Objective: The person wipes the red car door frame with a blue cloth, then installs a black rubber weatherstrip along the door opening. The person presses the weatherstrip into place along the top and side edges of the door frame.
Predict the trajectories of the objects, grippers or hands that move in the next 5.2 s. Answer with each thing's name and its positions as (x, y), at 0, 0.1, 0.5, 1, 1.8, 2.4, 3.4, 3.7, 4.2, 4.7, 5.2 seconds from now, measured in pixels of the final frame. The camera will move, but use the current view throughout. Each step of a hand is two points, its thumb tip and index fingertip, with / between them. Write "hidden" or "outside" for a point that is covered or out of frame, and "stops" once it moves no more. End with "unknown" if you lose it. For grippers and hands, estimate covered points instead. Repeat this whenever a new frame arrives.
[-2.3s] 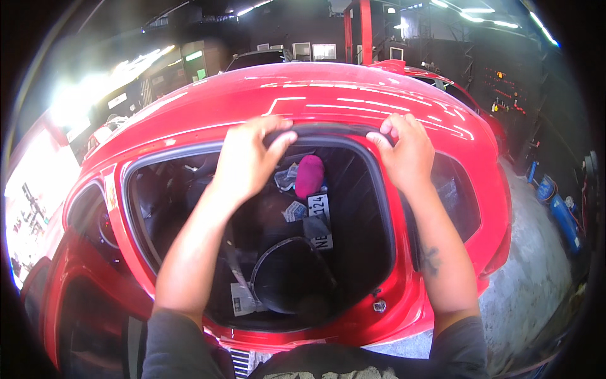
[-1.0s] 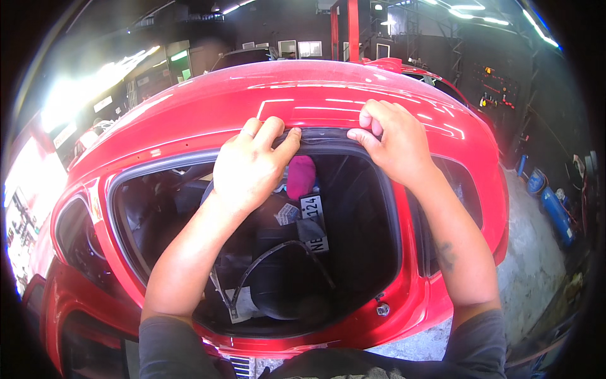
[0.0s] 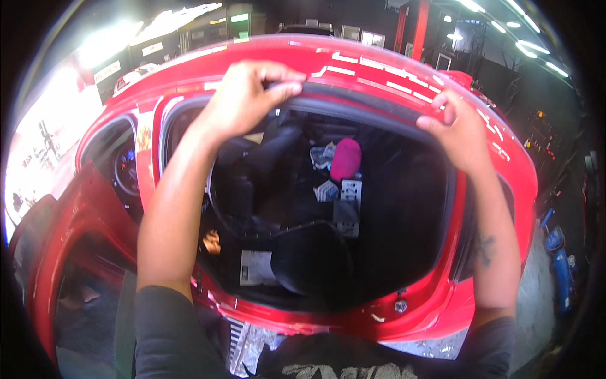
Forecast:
black rubber weatherstrip: (350, 95) (351, 96) (339, 92) (335, 92) (301, 95) (284, 95) (280, 87) (291, 92) (270, 91) (231, 91) (225, 93)
left hand: (295, 89)/(294, 78) (300, 88)/(297, 76) (307, 79)/(300, 85) (302, 100)/(307, 84) (266, 107)/(269, 89) (263, 107)/(268, 89) (262, 104)/(280, 86) (265, 107)/(277, 86) (248, 119)/(240, 94) (198, 102)/(198, 97) (200, 106)/(196, 100)
right hand: (422, 122)/(440, 108) (424, 122)/(440, 108) (398, 106)/(397, 94) (384, 112)/(377, 101) (383, 118)/(374, 109) (318, 110)/(314, 94) (298, 103)/(292, 86) (320, 114)/(309, 93) (354, 116)/(344, 96) (348, 110)/(349, 97) (307, 108)/(298, 88)

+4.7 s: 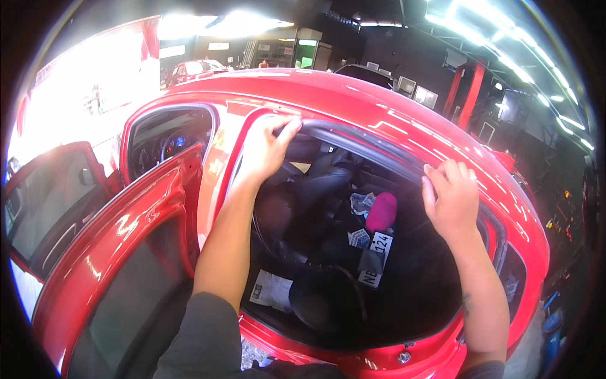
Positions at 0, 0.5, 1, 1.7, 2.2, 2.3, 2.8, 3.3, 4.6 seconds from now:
black rubber weatherstrip: (336, 130) (331, 130) (324, 128) (315, 121) (318, 124) (317, 125) (291, 121) (254, 151) (254, 151)
red rear car door: (128, 275) (128, 275) (128, 275) (128, 275) (128, 275) (128, 275) (128, 275) (128, 275) outside
left hand: (296, 125)/(293, 120) (296, 130)/(294, 123) (295, 131)/(297, 125) (295, 126)/(304, 112) (285, 131)/(285, 114) (282, 133)/(279, 114) (268, 172)/(260, 154) outside/(241, 377) unknown
right hand: (427, 181)/(431, 170) (398, 170)/(397, 151) (356, 143)/(353, 131) (341, 135)/(338, 124) (412, 170)/(401, 151) (443, 187)/(441, 174) (410, 249)/(414, 231) (357, 376)/(353, 370) unknown

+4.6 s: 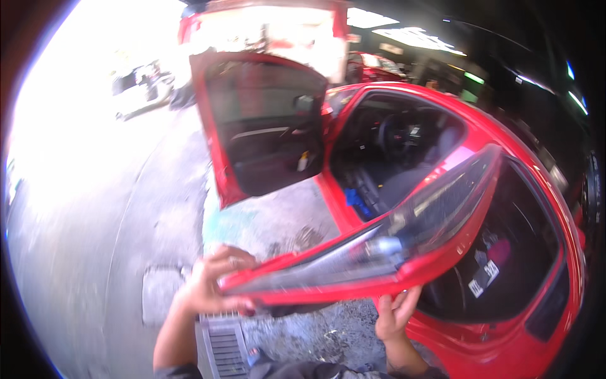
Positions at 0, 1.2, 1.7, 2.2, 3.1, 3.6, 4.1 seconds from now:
black rubber weatherstrip: (485, 155) (485, 155) (485, 155) (485, 155) (485, 155) (502, 165) (467, 153)
red rear car door: (388, 251) (396, 304) (412, 289) (426, 294) (394, 329) hidden hidden
left hand: (257, 307)/(255, 267) (332, 371)/(358, 356) (280, 239)/(289, 228) (322, 198)/(328, 192) (432, 165)/(437, 166) (473, 187)/(479, 189) (475, 165)/(485, 160)
right hand: (381, 299)/(407, 270) outside unknown

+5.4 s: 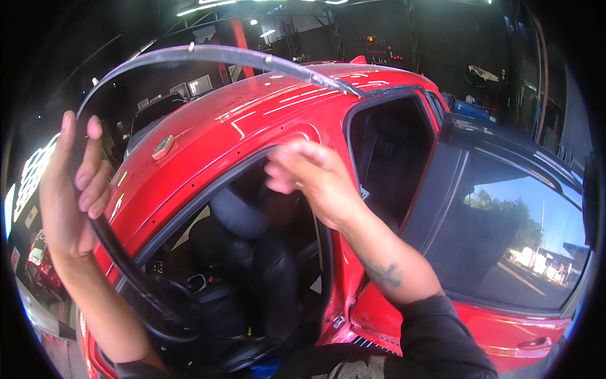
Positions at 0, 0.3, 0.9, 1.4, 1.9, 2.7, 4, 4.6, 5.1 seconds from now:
black rubber weatherstrip: (189, 53) (199, 102) (316, 209) (321, 225) (257, 208) (277, 187) (246, 219) (208, 227) (191, 238)
left hand: (67, 117)/(96, 123) (89, 199)/(98, 198) (225, 336)/(230, 323) (252, 341)/(258, 329) (169, 291)/(173, 280) (182, 302)/(169, 282) (189, 315)/(186, 314) (184, 309)/(187, 302) (162, 295)/(165, 284)
right hand: (284, 144)/(273, 148) (380, 103)/(376, 109) (374, 106)/(372, 106) (373, 103)/(368, 103) (369, 100)/(371, 102) (370, 112)/(376, 108) (350, 115)/(343, 107) (328, 138)/(323, 125) (312, 130)/(303, 125)

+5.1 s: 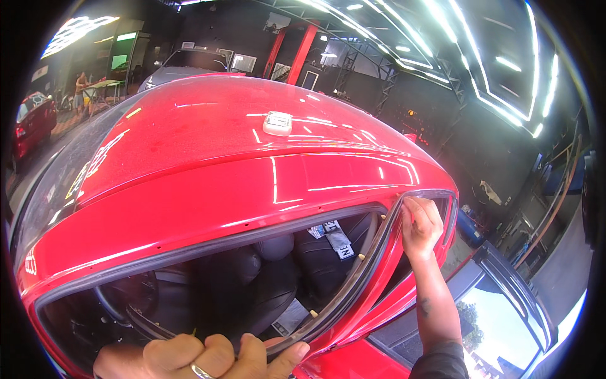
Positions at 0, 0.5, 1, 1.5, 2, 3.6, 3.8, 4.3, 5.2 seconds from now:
black rubber weatherstrip: (352, 289) (322, 252) (319, 269) (292, 223) (307, 220) (257, 251) (249, 266) (234, 249) (185, 264)
left hand: (265, 345)/(291, 336) (244, 322)/(260, 300) (239, 325)/(274, 311) (214, 270)/(217, 245) (229, 262)/(231, 242) (202, 298)/(196, 267) (206, 311)/(191, 287) (184, 282)/(181, 264) (162, 291)/(153, 279)
right hand: (404, 206)/(407, 201) (398, 217)/(403, 198) (381, 214)/(384, 206) (378, 221)/(375, 203) (371, 215)/(373, 204) (331, 228)/(333, 218) (297, 242)/(295, 223) (281, 239)/(281, 229) (218, 265)/(205, 249)

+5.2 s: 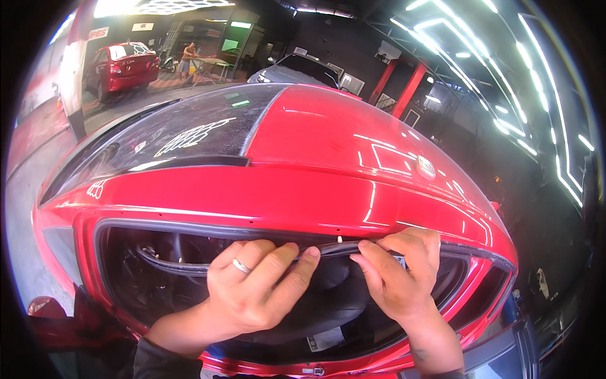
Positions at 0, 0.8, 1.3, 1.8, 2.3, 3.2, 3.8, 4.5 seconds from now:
black rubber weatherstrip: (336, 249) (322, 239) (233, 239) (190, 257) (174, 266) (166, 243) (147, 237) (137, 238)
left hand: (295, 265)/(307, 252) (286, 258)/(283, 242) (207, 261)/(187, 239) (149, 275)/(124, 257) (109, 290)/(96, 263) (112, 258)/(93, 230) (124, 252)/(106, 228) (128, 254)/(108, 241)
right hand: (356, 260)/(363, 242) (349, 246)/(350, 243) (288, 261)/(286, 243) (297, 246)/(296, 226) (299, 255)/(300, 248) (285, 249)/(276, 241) (205, 252)/(188, 241) (170, 254)/(158, 239)

